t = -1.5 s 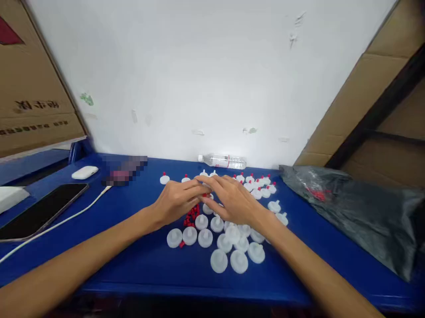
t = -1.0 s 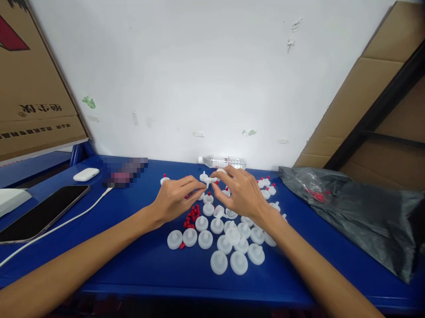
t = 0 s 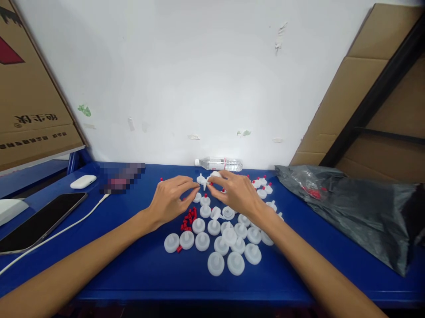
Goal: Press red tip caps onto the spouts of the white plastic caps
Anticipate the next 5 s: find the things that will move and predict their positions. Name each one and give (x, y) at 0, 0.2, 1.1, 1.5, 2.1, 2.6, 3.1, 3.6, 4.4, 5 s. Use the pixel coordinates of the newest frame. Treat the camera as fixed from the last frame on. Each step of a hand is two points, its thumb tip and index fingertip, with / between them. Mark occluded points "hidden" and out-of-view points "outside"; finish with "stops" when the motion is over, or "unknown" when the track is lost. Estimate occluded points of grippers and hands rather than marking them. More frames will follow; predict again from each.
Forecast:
white plastic spout cap: (215, 177) (217, 176) (231, 173) hidden hidden hidden hidden hidden hidden hidden
white plastic spout cap: (201, 179) (201, 179) (201, 179) (201, 179) (201, 179) (199, 181) (195, 182) (213, 179) (213, 180) (210, 185)
left hand: (197, 188)/(200, 188) (198, 189)/(200, 189) (196, 190)/(199, 191) (200, 195)/(205, 185) (195, 183)/(201, 175) (209, 180)/(210, 174) (201, 179)/(200, 175) (204, 178)/(204, 177) (197, 187)/(193, 188) (205, 185)/(205, 187)
right hand: (209, 185)/(208, 181) (211, 181)/(213, 179) (232, 174)/(226, 173) (224, 175)/(221, 173) (220, 181)/(222, 178) (219, 183)/(219, 180) (221, 177)/(217, 178) (211, 185)/(209, 174) (214, 185)/(210, 176) (209, 190)/(204, 180)

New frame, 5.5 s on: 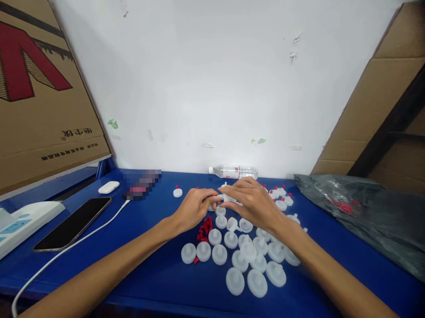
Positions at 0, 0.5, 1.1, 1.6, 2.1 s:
left hand: (218, 195)/(217, 210) (212, 188)/(215, 187) (209, 195)/(208, 190) (199, 188)/(197, 182) (202, 182)/(199, 181)
right hand: (221, 202)/(216, 191) (227, 193)/(222, 184) (230, 191)/(233, 197) (231, 191)/(235, 198) (232, 190)/(230, 194)

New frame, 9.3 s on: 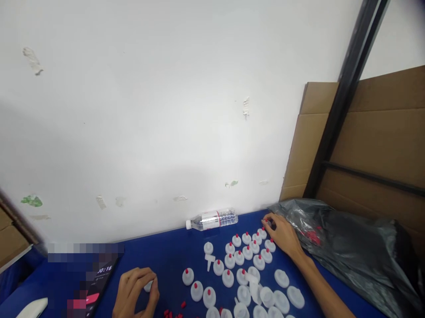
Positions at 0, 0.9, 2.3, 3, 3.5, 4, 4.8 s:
white plastic spout cap: (268, 224) (261, 234) (261, 234) (261, 234) hidden hidden hidden
left hand: (151, 278)/(156, 280) (150, 279)/(157, 282) (152, 280)/(157, 285) (152, 281)/(158, 284) (153, 282)/(157, 283) (159, 286)/(161, 287) (162, 290)/(170, 288)
right hand: (261, 221)/(263, 216) (263, 216)/(250, 227) (277, 215)/(279, 210) (274, 217)/(276, 213) (261, 221)/(262, 213) (252, 223)/(254, 213) (230, 251)/(222, 253)

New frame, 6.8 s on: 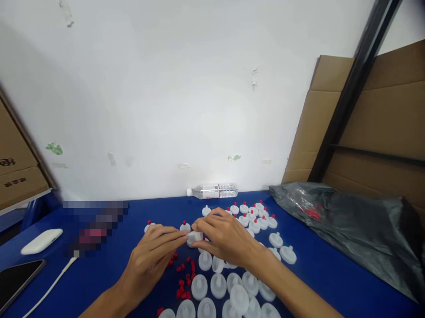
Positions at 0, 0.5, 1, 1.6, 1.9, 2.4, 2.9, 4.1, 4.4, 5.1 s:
white plastic spout cap: (195, 238) (194, 239) (195, 242) (208, 227) (206, 225) (204, 232) stops
white plastic spout cap: (207, 211) (207, 211) (207, 211) (207, 211) (207, 211) (207, 211) (207, 211) (207, 226) (202, 227) (198, 242)
small red tip cap: hidden hidden (185, 246) (197, 227) (203, 220) (205, 226) stops
left hand: (176, 241)/(189, 237) (176, 246)/(190, 241) (178, 257)/(190, 252) (175, 237)/(186, 230) (177, 236)/(183, 235) (179, 240)/(181, 242) (178, 234)/(181, 235) (178, 233)/(182, 230) (178, 234)/(182, 232) (177, 234)/(182, 223)
right hand: (189, 245)/(194, 237) (189, 251)/(190, 236) (187, 257)/(190, 243) (200, 228)/(198, 227) (204, 223)/(205, 223) (204, 222)/(204, 222) (201, 222)/(200, 217) (199, 229)/(201, 224) (198, 231)/(195, 232) (197, 245)/(191, 248)

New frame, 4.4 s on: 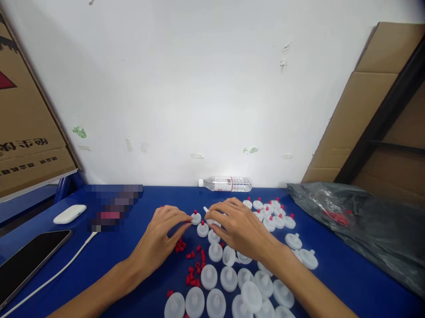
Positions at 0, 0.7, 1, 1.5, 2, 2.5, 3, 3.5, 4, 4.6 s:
white plastic spout cap: (212, 218) (208, 232) (200, 230) (201, 228) (203, 224) (199, 224) (198, 230) (201, 234) (202, 233) (261, 184)
small red tip cap: (190, 220) (188, 217) (190, 229) (191, 229) (189, 227) (188, 225) (187, 232) hidden hidden (253, 180)
left hand: (189, 222)/(193, 221) (188, 222)/(193, 212) (190, 228)/(197, 224) (188, 228)/(196, 223) (191, 229)/(197, 224) (188, 228)/(194, 222) (186, 232)/(190, 242) (188, 233)/(191, 251) (189, 235)/(191, 248) (193, 235)/(197, 232)
right hand: (210, 222)/(206, 222) (208, 235)/(202, 238) (208, 236)/(201, 241) (206, 234)/(202, 240) (211, 227)/(198, 232) (212, 228)/(196, 235) (214, 234)/(199, 250) (203, 237)/(196, 247) (207, 235)/(193, 246) (258, 185)/(252, 181)

